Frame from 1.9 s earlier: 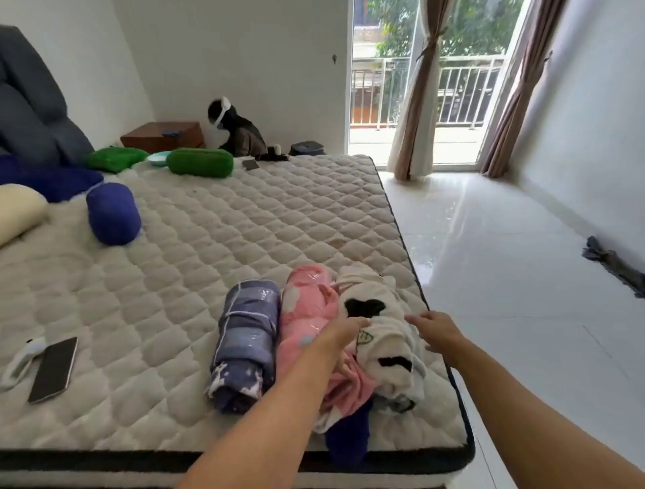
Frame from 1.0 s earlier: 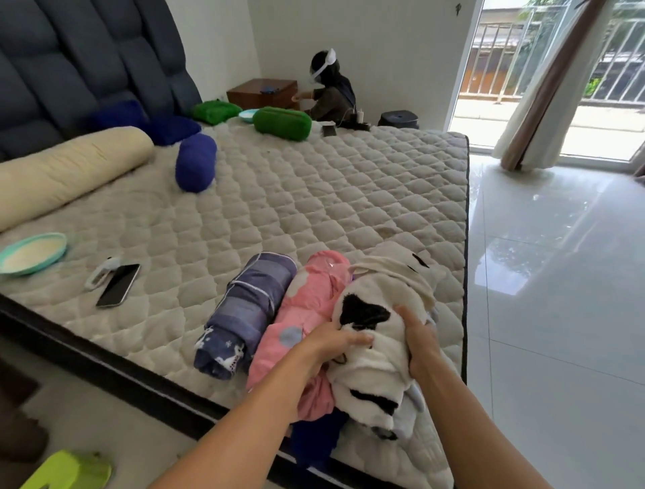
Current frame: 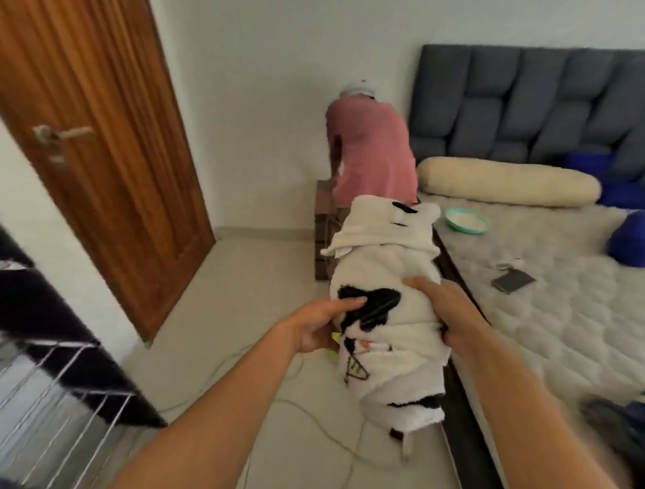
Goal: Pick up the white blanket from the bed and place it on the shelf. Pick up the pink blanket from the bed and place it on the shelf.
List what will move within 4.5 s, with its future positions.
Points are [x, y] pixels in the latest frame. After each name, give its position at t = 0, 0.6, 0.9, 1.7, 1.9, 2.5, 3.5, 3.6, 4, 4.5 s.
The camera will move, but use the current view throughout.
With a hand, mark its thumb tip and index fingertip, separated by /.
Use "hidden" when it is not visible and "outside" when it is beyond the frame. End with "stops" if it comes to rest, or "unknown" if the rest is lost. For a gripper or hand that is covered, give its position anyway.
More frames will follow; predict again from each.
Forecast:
white cow-print rolled blanket: [388, 308] [96, 272] outside outside outside outside stops
left hand: [368, 306]/[371, 305] [78, 297]/[76, 289] outside outside outside [159, 259]/[159, 260] outside outside outside outside
right hand: [401, 279]/[401, 280] [93, 241]/[90, 223] [17, 250]/[26, 256] outside outside [197, 252]/[208, 243] outside outside outside outside

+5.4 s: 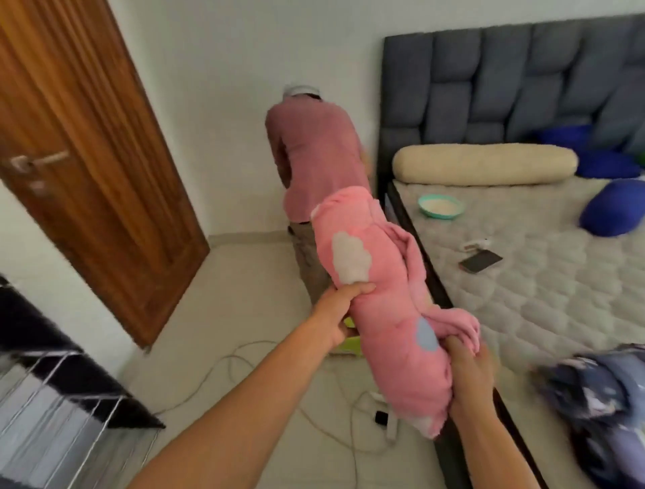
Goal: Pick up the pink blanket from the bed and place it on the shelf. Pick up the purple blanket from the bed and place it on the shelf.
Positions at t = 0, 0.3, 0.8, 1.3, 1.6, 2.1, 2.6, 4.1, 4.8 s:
pink rolled blanket: [388, 308] [179, 307] outside outside outside outside outside stops
purple patterned rolled blanket: [600, 383] [600, 383] [600, 383] [600, 383] [600, 383] [600, 383] [600, 383] [600, 383] [608, 404]
left hand: [378, 290]/[366, 281] [159, 290]/[152, 290] outside outside outside outside outside [592, 357]/[562, 364] [615, 362]/[600, 382]
right hand: [449, 337]/[445, 336] [238, 307]/[237, 306] [25, 303]/[37, 300] outside outside outside outside/[3, 330] outside outside

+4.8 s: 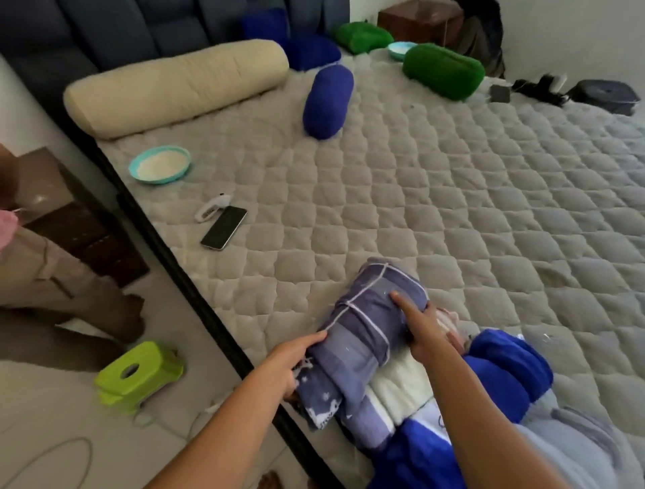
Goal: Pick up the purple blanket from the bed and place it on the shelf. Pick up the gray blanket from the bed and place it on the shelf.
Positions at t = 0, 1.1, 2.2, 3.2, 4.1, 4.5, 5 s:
purple patterned rolled blanket: [358, 338] outside hidden hidden hidden hidden hidden
left hand: [334, 336]/[332, 359] outside unknown
right hand: [388, 287]/[408, 295] outside unknown

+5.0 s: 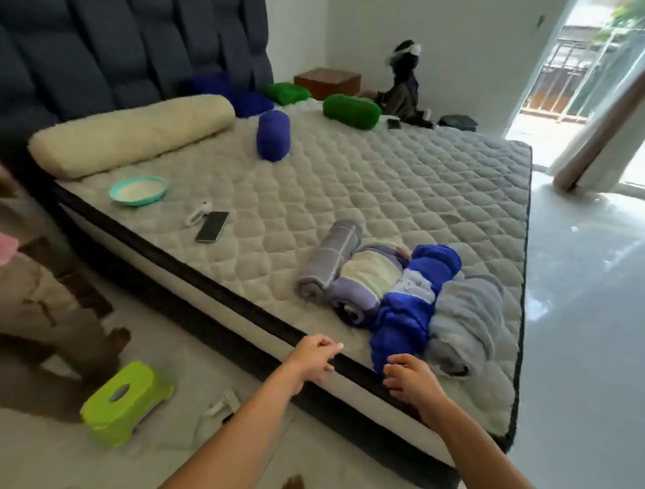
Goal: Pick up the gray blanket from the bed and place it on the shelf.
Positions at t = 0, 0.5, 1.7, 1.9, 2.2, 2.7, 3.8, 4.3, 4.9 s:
plain light gray rolled blanket: [467, 323] [467, 323] [464, 292] [410, 289] [241, 424] hidden hidden hidden hidden
left hand: [342, 345]/[339, 353] [447, 325]/[431, 333] [467, 303]/[440, 297] [427, 321]/[394, 311] [188, 439]/[185, 420] unknown
right hand: [388, 373]/[385, 367] [492, 338]/[492, 341] [495, 274]/[475, 276] [433, 274]/[426, 279] [246, 401]/[231, 403] unknown

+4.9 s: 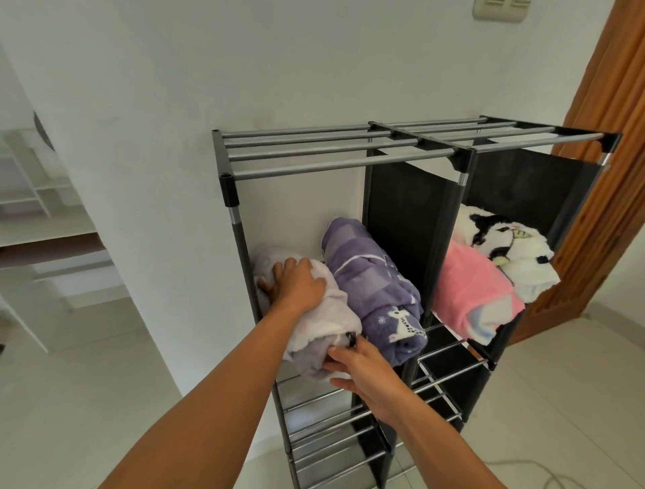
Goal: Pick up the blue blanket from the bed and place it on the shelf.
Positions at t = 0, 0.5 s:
plain light gray rolled blanket: [314, 315] [290, 307]
left hand: [320, 276]/[307, 262] [514, 388]/[503, 376]
right hand: [327, 348]/[325, 335] outside

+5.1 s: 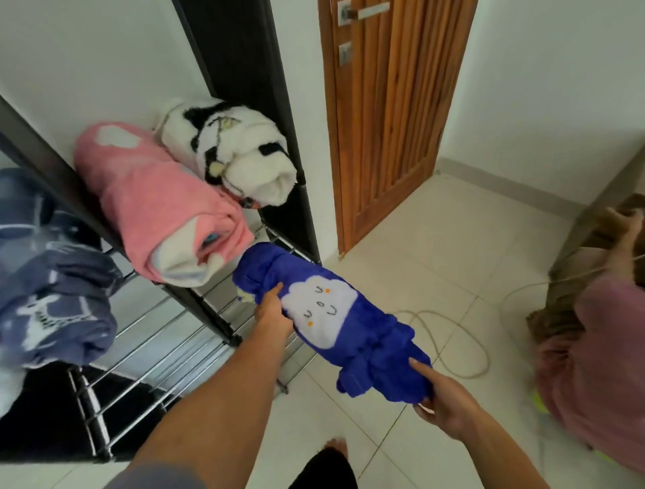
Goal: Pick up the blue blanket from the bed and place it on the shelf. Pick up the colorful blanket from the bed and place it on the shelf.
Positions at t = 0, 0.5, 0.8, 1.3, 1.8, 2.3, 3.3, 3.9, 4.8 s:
blue rolled blanket with cloud face: [331, 321] [296, 269] [293, 264] [288, 260] [288, 268] [287, 270] hidden hidden hidden
left hand: [288, 283]/[286, 286] [267, 250]/[269, 251] [287, 266]/[273, 262] [287, 272]/[270, 253] [282, 287]/[266, 265] [304, 309]/[303, 305] unknown
right hand: [406, 366]/[404, 374] [341, 304]/[340, 308] [328, 293]/[329, 292] [309, 296]/[318, 288] [310, 309]/[321, 303] [346, 341]/[352, 334] unknown

